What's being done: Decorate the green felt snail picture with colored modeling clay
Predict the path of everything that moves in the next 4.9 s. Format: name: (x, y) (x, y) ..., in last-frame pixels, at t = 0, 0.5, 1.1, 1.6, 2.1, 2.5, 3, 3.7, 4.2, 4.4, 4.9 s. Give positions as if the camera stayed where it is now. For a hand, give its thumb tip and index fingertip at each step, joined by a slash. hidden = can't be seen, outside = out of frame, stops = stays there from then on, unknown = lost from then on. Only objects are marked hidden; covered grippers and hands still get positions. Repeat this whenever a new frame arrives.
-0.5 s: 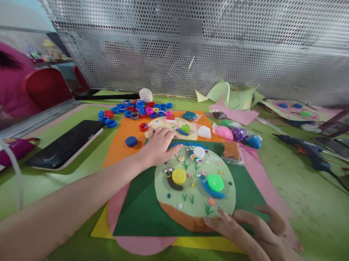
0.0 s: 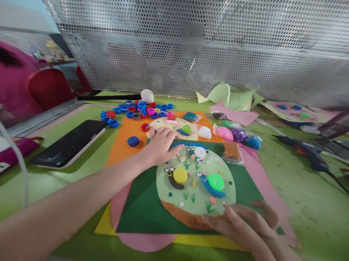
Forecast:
left hand: (181, 146)/(177, 141) (181, 144)/(178, 140) (177, 139)/(174, 134) stops

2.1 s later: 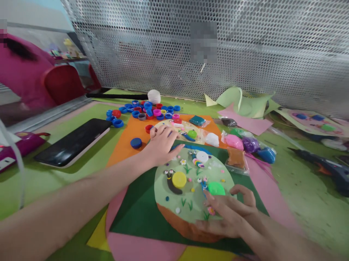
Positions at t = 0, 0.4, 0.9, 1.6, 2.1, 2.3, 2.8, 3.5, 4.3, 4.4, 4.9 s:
right hand: (230, 251)/(207, 200) (230, 254)/(205, 211) (231, 255)/(207, 203) outside/(240, 205) (241, 260)/(225, 194) (251, 259)/(227, 194) outside/(220, 199) (264, 257)/(232, 188) (255, 247)/(234, 182) (255, 245)/(235, 182) outside/(237, 195)

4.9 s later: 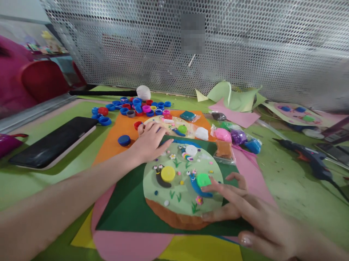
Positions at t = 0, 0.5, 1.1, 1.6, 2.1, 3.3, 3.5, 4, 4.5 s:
right hand: (242, 244)/(219, 184) (242, 252)/(223, 193) outside/(222, 196) outside/(202, 202) outside/(200, 197) outside/(209, 205) outside/(212, 207) outside/(233, 214) outside/(191, 215)

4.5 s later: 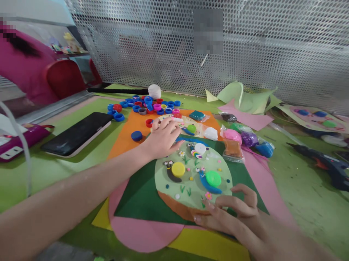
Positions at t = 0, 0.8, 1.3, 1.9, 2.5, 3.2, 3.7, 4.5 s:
green felt snail picture: (193, 178) (193, 178) (193, 178) (193, 178) (193, 178) (186, 153) (184, 149) (180, 155)
bag of brown clay: (233, 149) (233, 149) (233, 149) (234, 142) (235, 137) (241, 140) stops
dark blue bottle cap: (137, 136) (137, 136) (137, 136) (166, 127) stops
left hand: (184, 140)/(180, 133) (183, 141)/(181, 133) (182, 140)/(180, 133) (166, 126)/(167, 124) (168, 136)/(160, 131) (160, 116)/(153, 115) (161, 117)/(155, 116) (163, 125)/(159, 124)
right hand: outside/(203, 207) outside/(223, 213) (269, 257)/(251, 203) (222, 163)/(214, 148) (235, 155)/(230, 147) (239, 148)/(242, 133) (228, 197)/(211, 180) (224, 195)/(207, 174)

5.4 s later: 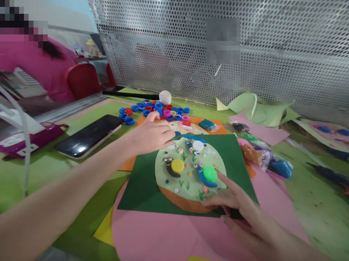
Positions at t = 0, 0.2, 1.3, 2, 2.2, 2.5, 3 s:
right hand: (230, 214)/(219, 175) (228, 215)/(218, 176) (233, 214)/(221, 180) (244, 214)/(220, 197) (245, 216)/(222, 197) (245, 211)/(231, 191) (242, 213)/(226, 189)

